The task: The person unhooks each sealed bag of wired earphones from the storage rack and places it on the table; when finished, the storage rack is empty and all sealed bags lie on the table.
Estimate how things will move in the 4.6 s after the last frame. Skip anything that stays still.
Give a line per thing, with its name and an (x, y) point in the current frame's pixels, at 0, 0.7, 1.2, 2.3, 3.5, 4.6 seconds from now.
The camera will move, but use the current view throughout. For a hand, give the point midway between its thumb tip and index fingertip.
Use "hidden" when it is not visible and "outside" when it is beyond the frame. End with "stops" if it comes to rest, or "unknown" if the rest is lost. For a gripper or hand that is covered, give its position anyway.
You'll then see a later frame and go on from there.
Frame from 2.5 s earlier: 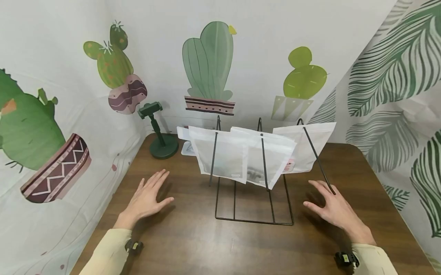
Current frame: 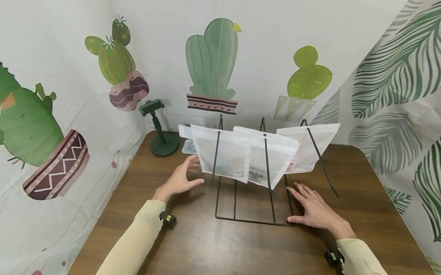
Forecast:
sealed pouch with white earphone case: (223, 154) (223, 154) (223, 154) (221, 155) (220, 162) (219, 168)
left hand: (203, 169) (207, 167) (209, 165) (212, 167) (210, 176) (209, 181)

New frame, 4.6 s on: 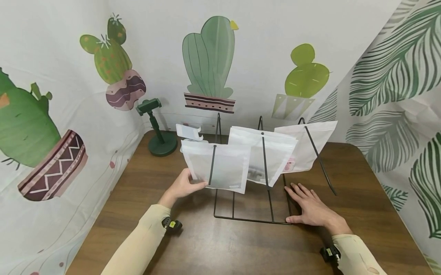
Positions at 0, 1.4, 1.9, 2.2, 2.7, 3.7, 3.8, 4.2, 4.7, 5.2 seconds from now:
sealed pouch with white earphone case: (217, 167) (216, 172) (216, 175) (216, 178) (215, 182) (215, 189) (215, 190) (214, 191) (214, 195) (214, 197)
left hand: (207, 181) (206, 185) (205, 188) (204, 189) (204, 191) (205, 198) (205, 199) (205, 199) (204, 202) (206, 204)

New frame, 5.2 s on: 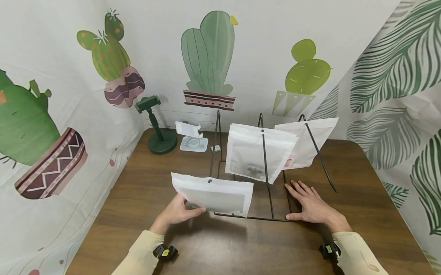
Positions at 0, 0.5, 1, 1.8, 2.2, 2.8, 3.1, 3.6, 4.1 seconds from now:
sealed pouch with white earphone case: (214, 196) (212, 199) (203, 200) (193, 189) (192, 184) (188, 176) stops
left hand: (205, 202) (205, 205) (197, 207) (185, 203) (182, 200) (178, 194) (177, 191) (174, 189) (173, 189)

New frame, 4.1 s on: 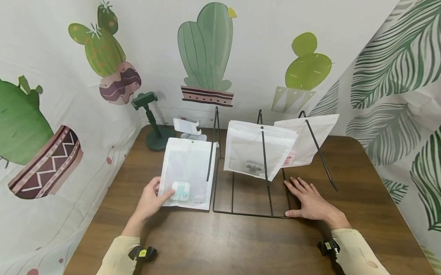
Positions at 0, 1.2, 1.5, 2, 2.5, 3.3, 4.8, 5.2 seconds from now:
sealed pouch with white earphone case: (187, 173) (189, 181) (189, 183) (189, 184) (189, 185) (190, 185) (186, 184) (186, 184)
left hand: (171, 187) (172, 188) (172, 189) (169, 189) (169, 190) (169, 191) (199, 178) (205, 177)

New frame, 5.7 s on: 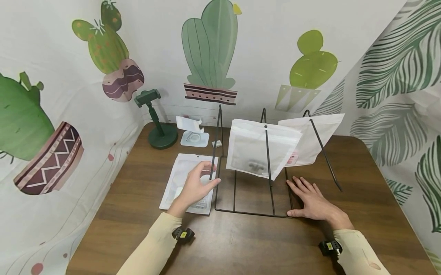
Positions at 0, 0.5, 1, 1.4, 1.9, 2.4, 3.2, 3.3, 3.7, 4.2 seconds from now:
left hand: (218, 174) (223, 170) (226, 165) (227, 163) (231, 163) (236, 164) (237, 164) (237, 164) (238, 162) (240, 160)

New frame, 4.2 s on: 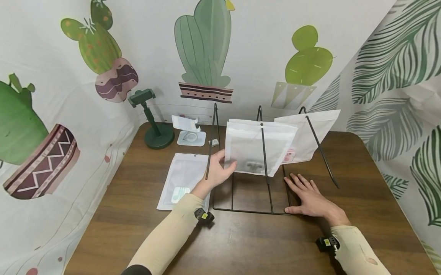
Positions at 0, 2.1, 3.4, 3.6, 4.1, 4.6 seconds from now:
sealed pouch with dark earphones: (259, 150) (258, 157) (259, 166) (259, 167) (260, 170) (261, 174)
left hand: (237, 159) (236, 166) (236, 176) (237, 177) (237, 180) (238, 183)

